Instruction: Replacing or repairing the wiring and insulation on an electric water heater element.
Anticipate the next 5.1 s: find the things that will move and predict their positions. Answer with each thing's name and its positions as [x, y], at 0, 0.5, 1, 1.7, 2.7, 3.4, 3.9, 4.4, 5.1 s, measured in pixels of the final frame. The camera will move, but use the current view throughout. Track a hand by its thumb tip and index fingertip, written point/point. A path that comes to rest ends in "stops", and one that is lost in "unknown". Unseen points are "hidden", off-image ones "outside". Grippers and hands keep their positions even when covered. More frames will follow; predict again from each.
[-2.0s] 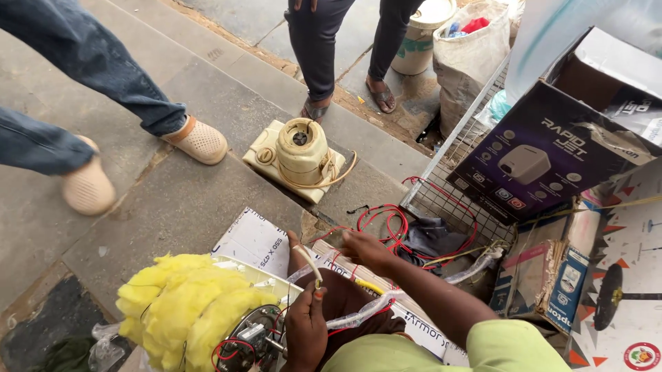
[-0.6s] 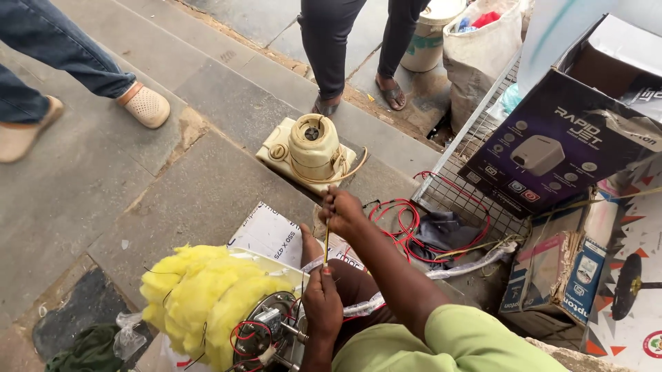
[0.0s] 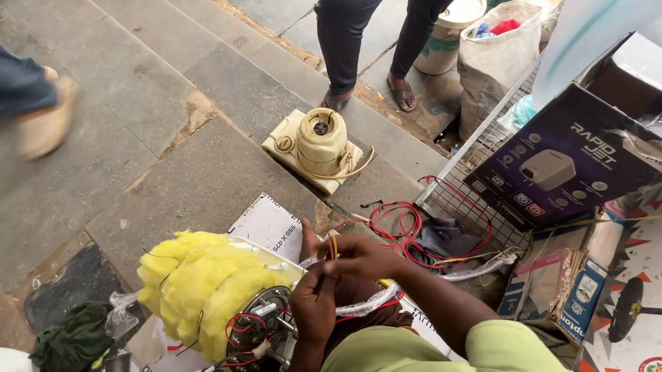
yellow-handled pliers: [384, 282] [384, 282] [384, 282] hidden [371, 220] [379, 206] [363, 246] [352, 246] [345, 253]
plastic-wrapped white power cord: [370, 305] [364, 304] [354, 302] [355, 306] [363, 310] [381, 288] [356, 302] [352, 310] [351, 312]
left hand: [331, 270]/[330, 263] [326, 270]/[324, 266] [310, 256]/[305, 243] [303, 259]/[305, 243] [307, 282]/[311, 278] [330, 298]/[338, 298] [307, 262]/[311, 257] [315, 255]/[315, 249] [314, 257]/[307, 244]
right hand: [333, 260]/[322, 248] [337, 256]/[334, 256] [359, 227]/[356, 232] [394, 279]/[398, 272] [392, 238]/[376, 222] [385, 227]/[381, 228] [373, 276]/[370, 272] [367, 279]/[364, 274] [357, 280]/[353, 269]

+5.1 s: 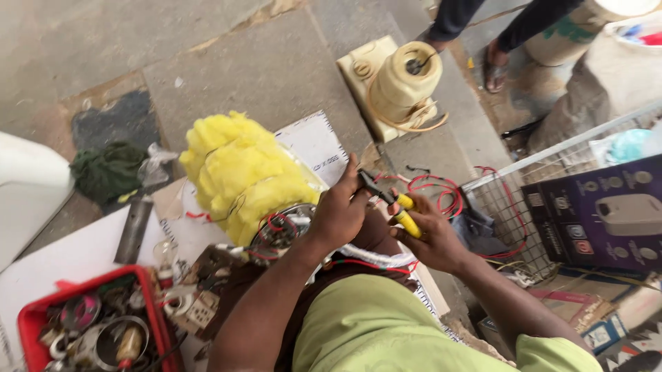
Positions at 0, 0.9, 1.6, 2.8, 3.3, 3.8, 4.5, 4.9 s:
yellow-handled pliers: [393, 204] [390, 206] [382, 230] [376, 204] [377, 191] [371, 186] [383, 163] [393, 149]
plastic-wrapped white power cord: [376, 258] [376, 259] [362, 248] [377, 257] [376, 260] stops
left hand: [366, 191]/[363, 176] [363, 197]/[361, 204] [349, 212]/[343, 224] [377, 209]/[354, 155] [371, 185]/[353, 187] [360, 183]/[345, 190] [344, 162]/[353, 168] [356, 186]/[361, 185]
right hand: [393, 234]/[393, 221] [392, 233]/[390, 215] [387, 255]/[380, 258] [393, 248]/[384, 240] [389, 226]/[381, 219] [371, 224]/[366, 210] [360, 192]/[362, 180] [366, 177]/[371, 166]

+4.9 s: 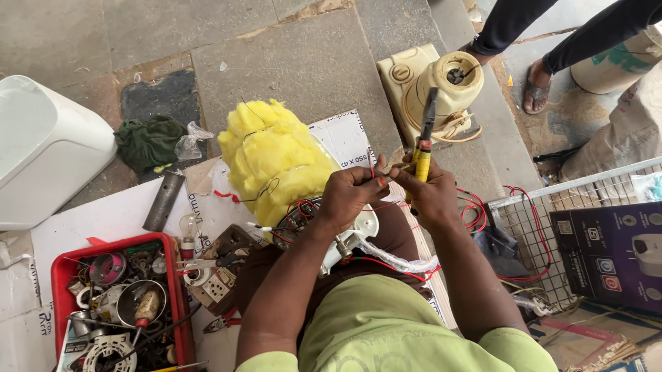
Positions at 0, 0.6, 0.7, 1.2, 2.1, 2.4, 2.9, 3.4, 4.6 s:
yellow-handled pliers: [424, 148] [414, 213] [412, 211] [406, 206] [407, 206] [407, 208] [408, 210] [406, 209] [421, 195]
left hand: [382, 182]/[387, 181] [372, 174]/[374, 182] [374, 175]/[377, 182] [382, 180]/[383, 169] [384, 186]/[385, 165] [382, 186]/[382, 185] [382, 187]/[383, 188] [379, 187]/[377, 193] [390, 190]/[373, 170]
right hand: [394, 173]/[399, 163] [403, 246]/[401, 232] [402, 245]/[400, 232] [402, 242]/[398, 223] [413, 242]/[407, 238] [411, 250]/[402, 239] [414, 252]/[404, 240] [418, 241]/[412, 227] [407, 229]/[404, 209]

